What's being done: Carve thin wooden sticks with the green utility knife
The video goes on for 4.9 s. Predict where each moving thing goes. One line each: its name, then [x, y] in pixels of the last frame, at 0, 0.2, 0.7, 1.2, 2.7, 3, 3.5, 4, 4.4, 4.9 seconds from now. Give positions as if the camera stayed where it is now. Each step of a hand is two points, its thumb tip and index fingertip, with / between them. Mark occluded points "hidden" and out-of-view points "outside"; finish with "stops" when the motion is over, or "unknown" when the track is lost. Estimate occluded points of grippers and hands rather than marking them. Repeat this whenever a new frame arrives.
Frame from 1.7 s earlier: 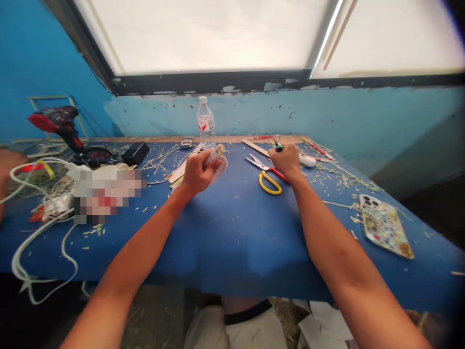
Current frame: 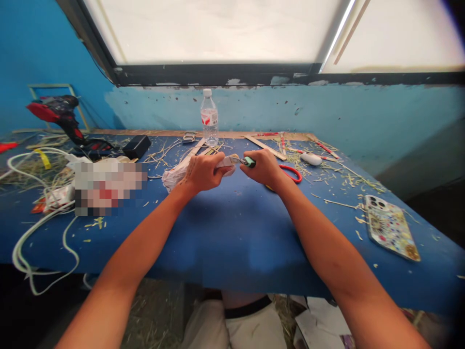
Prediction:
green and black utility knife: [248, 162] [247, 162] [278, 143] [250, 159] [289, 145] [254, 151] [248, 159] stops
left hand: [229, 168]/[219, 168] [229, 169]/[219, 170] [223, 154]/[213, 163] [228, 161]/[219, 166] [221, 148]/[216, 161] [219, 154]/[210, 161] [228, 165]/[219, 168] stops
right hand: [243, 165]/[249, 168] [242, 167]/[248, 169] [271, 147]/[275, 152] [244, 163]/[251, 166] [276, 150]/[275, 152] [251, 154]/[254, 159] [244, 163]/[248, 166] stops

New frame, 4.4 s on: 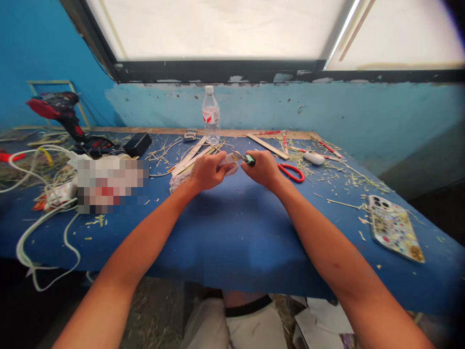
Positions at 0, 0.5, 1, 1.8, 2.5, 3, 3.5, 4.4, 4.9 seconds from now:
green and black utility knife: [248, 160] [249, 160] [248, 160] [248, 160] [249, 160] [249, 160] [249, 159] [269, 140] [250, 158]
left hand: [232, 166]/[222, 168] [232, 166]/[223, 168] [233, 166]/[223, 168] [233, 165]/[223, 167] [233, 165]/[223, 167] [231, 165]/[223, 167] [232, 166]/[224, 167] [226, 158]/[215, 163] [233, 165]/[222, 168]
right hand: [244, 163]/[250, 167] [245, 163]/[251, 166] [244, 163]/[249, 167] [245, 163]/[250, 167] [244, 164]/[249, 167] [243, 164]/[250, 167] [243, 163]/[247, 166] [272, 145]/[272, 149] [247, 162]/[249, 164]

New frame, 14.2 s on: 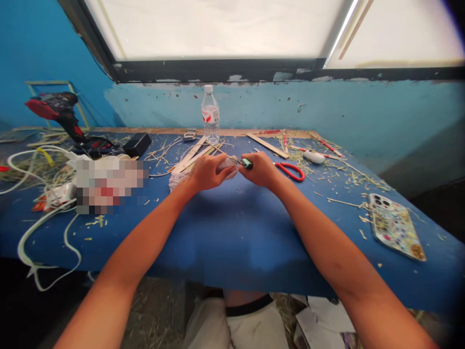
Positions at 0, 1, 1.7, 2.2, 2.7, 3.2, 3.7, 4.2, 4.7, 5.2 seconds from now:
green and black utility knife: [246, 163] [246, 163] [246, 164] [246, 164] [246, 164] [245, 164] [245, 163] [245, 162] [246, 160] [266, 147]
left hand: [236, 169]/[223, 170] [236, 169]/[222, 170] [236, 170]/[223, 170] [236, 170]/[223, 170] [236, 170]/[224, 170] [236, 170]/[223, 170] [235, 170]/[222, 172] [230, 169]/[223, 170] [223, 166]/[221, 168] [222, 165]/[216, 168]
right hand: [241, 167]/[244, 171] [240, 167]/[245, 171] [240, 168]/[245, 171] [240, 168]/[245, 172] [240, 168]/[245, 172] [240, 168]/[244, 172] [239, 167]/[244, 171] [240, 168]/[244, 172] [244, 163]/[246, 166] [259, 150]/[264, 156]

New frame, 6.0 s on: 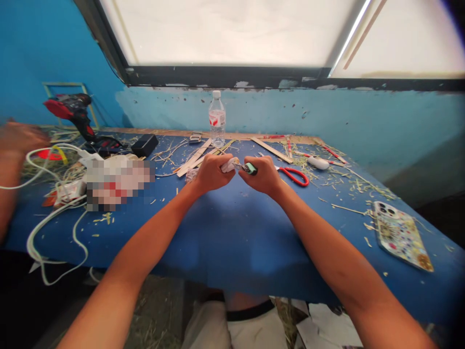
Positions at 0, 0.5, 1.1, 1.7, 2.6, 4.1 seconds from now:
green and black utility knife: [249, 168] [249, 168] [250, 170] [278, 149] [250, 167] [254, 161]
plastic-wrapped bundle of thin wooden sticks: [211, 172] [210, 170] [208, 169] [204, 162] stops
left hand: [230, 169]/[223, 173] [232, 169]/[222, 174] [229, 169]/[221, 173] [221, 158]/[213, 163] [226, 162]/[217, 170] [225, 163]/[217, 166]
right hand: [241, 172]/[251, 174] [242, 173]/[251, 176] [244, 173]/[250, 176] [270, 153]/[272, 157] [243, 172]/[251, 175] [252, 161]/[257, 164]

